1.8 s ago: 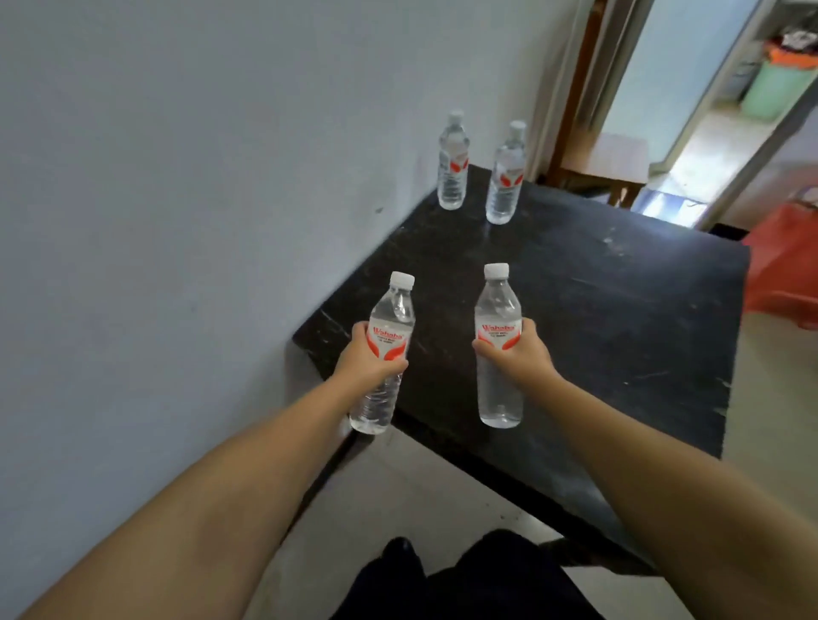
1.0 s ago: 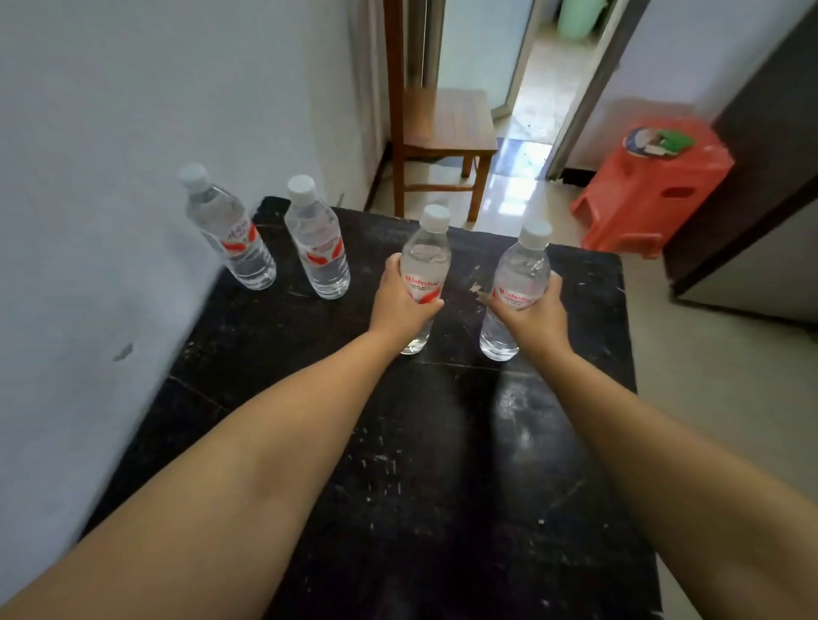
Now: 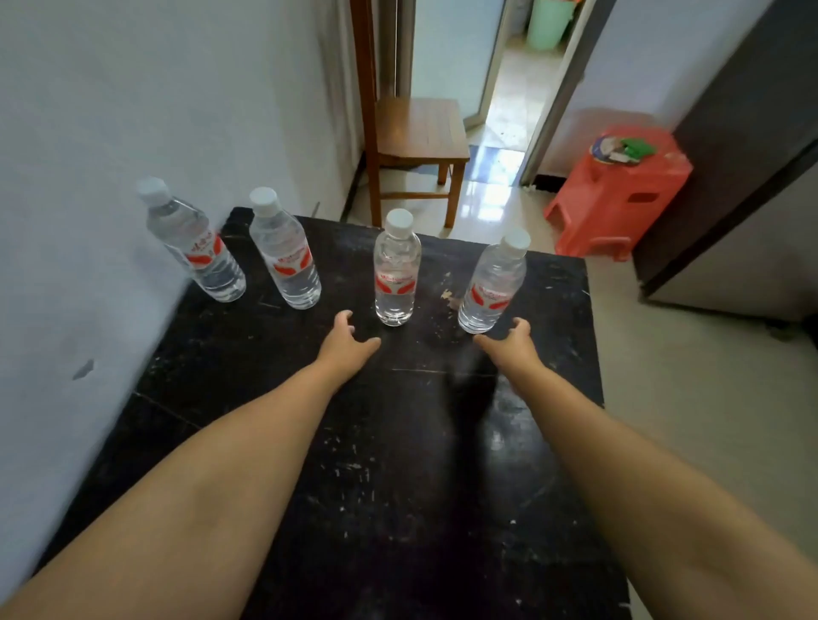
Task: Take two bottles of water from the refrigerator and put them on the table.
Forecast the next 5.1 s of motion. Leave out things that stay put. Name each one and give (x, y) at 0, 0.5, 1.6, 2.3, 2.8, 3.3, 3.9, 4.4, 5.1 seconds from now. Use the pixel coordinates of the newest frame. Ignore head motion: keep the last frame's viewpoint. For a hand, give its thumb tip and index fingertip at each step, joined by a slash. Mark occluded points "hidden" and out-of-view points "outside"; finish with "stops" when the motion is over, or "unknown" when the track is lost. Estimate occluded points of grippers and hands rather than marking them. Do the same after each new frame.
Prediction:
left hand: (381, 339)/(348, 310) (262, 519)/(259, 496) outside unknown
right hand: (471, 336)/(512, 320) (365, 488)/(374, 478) outside outside unknown

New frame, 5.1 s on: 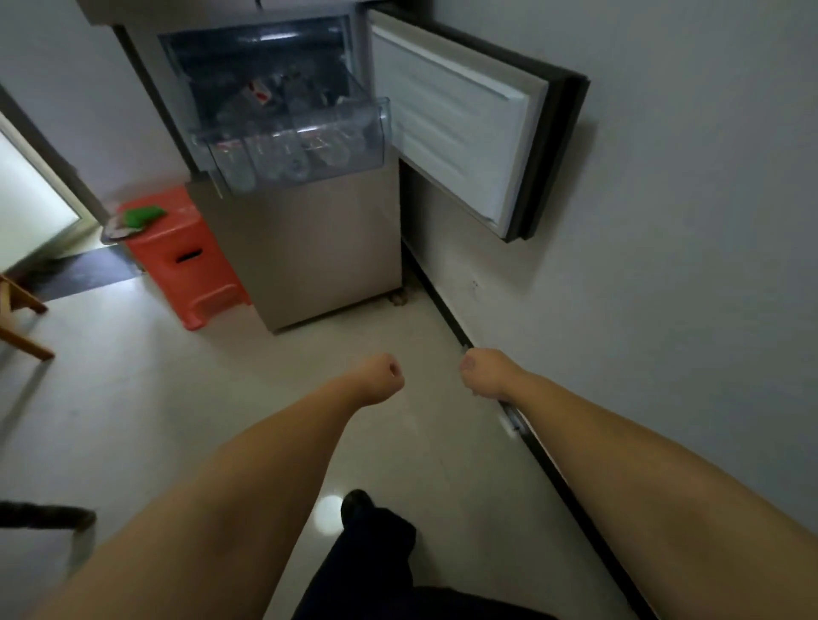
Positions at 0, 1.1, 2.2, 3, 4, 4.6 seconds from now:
clear water bottle with red and white label: hidden (286, 57) (297, 85) (302, 43) (442, 258) (581, 453)
clear water bottle with red and white label: hidden (336, 78) (346, 101) (331, 39) (475, 327) (551, 597)
left hand: (399, 376)/(396, 380) (322, 91)/(326, 98) (309, 94)/(302, 101) (309, 57)/(322, 67) (460, 291)/(474, 274) (578, 500)/(615, 481)
right hand: (470, 370)/(468, 378) (339, 99)/(341, 110) (338, 107)/(358, 104) (332, 52)/(333, 61) (464, 312)/(483, 328) (558, 551)/(568, 604)

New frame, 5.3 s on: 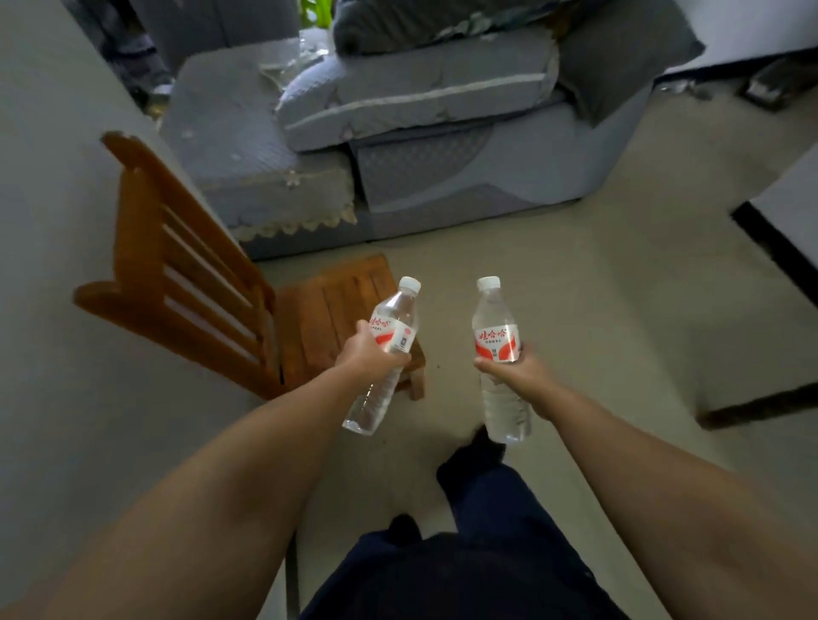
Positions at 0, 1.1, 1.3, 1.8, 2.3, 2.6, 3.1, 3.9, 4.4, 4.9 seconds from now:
clear water bottle with red and white label: (382, 357) (666, 163) (720, 122) outside outside outside outside outside outside outside
clear water bottle with red and white label: (500, 360) (750, 223) (789, 198) outside outside outside outside outside outside outside
left hand: (408, 353)/(377, 330) (688, 168)/(669, 150) (740, 129)/(728, 113) outside outside outside outside outside outside outside
right hand: (471, 365)/(485, 355) (729, 198)/(738, 214) (770, 173)/(781, 184) outside outside outside outside outside outside outside

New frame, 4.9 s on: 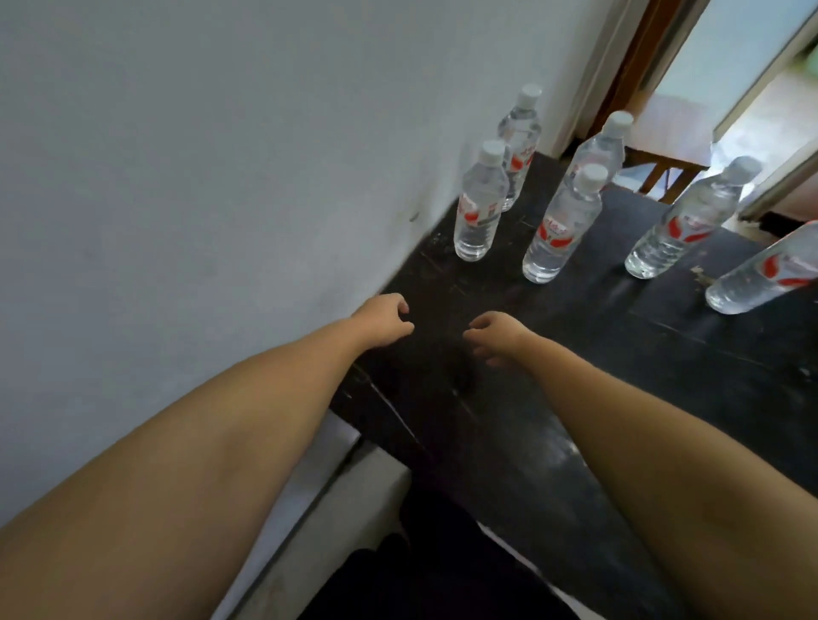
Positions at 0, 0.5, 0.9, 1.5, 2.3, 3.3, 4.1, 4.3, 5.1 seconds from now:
left hand: (412, 325)/(403, 310) (263, 531)/(260, 530) outside outside unknown
right hand: (464, 336)/(468, 329) (345, 482)/(350, 479) (331, 596)/(343, 578) outside unknown

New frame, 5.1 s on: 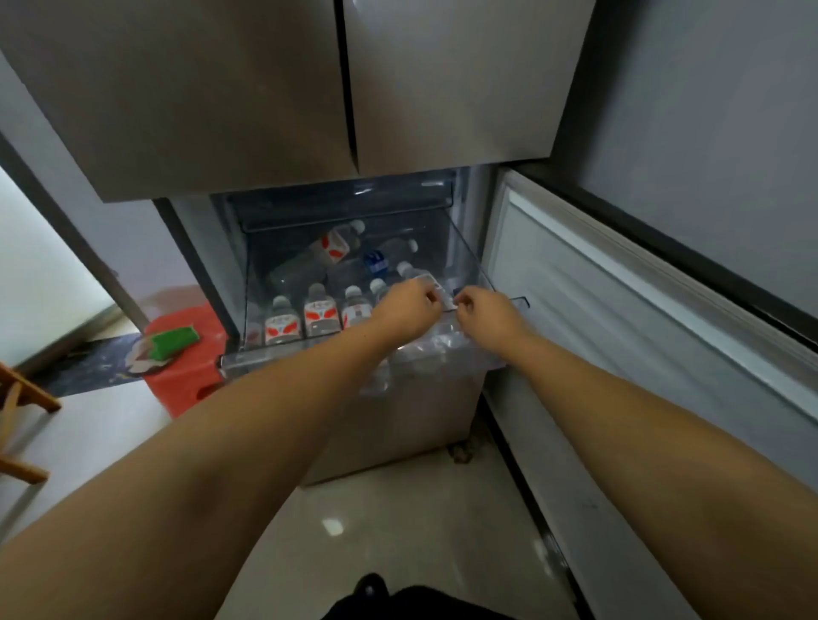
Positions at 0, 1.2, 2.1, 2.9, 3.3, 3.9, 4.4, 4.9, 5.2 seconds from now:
clear water bottle with red and white label: (385, 302) (401, 305) (440, 286) outside outside hidden hidden hidden hidden
clear water bottle with red and white label: (431, 297) (438, 297) (493, 304) outside hidden hidden hidden hidden hidden
left hand: (433, 303)/(437, 308) (416, 291)/(367, 291) (468, 278)/(475, 276) outside outside unknown
right hand: (461, 304)/(456, 305) (421, 291)/(439, 280) (478, 288)/(480, 285) outside unknown

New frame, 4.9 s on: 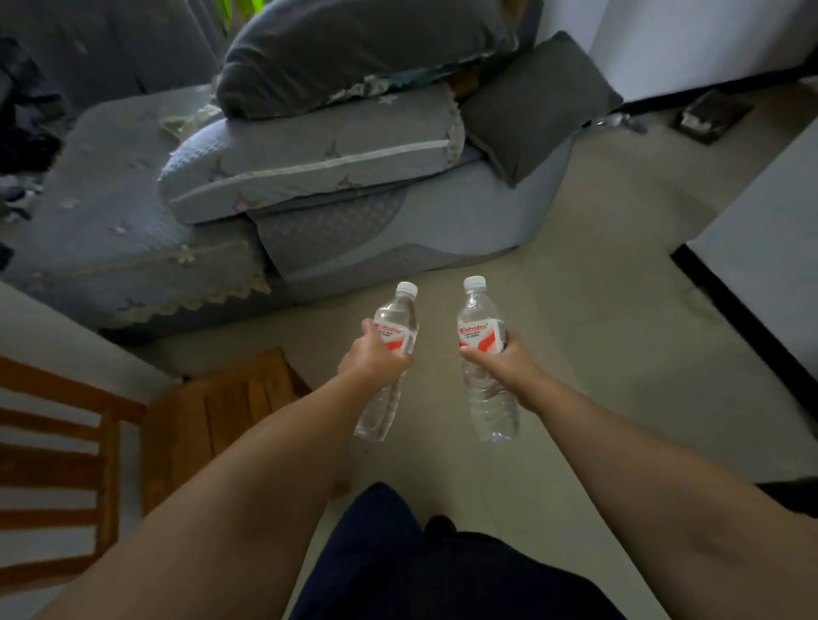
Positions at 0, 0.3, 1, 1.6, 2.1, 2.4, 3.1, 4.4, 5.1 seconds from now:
clear water bottle with red and white label: (387, 362) (457, 287) (633, 163) outside outside outside outside outside outside
clear water bottle with red and white label: (487, 360) (547, 297) (695, 204) outside outside outside outside outside outside
left hand: (409, 349)/(375, 323) (474, 291)/(446, 270) (631, 198)/(623, 174) outside outside outside outside outside outside
right hand: (456, 347)/(478, 336) (518, 301)/(539, 300) (668, 226)/(687, 247) outside outside outside outside outside outside

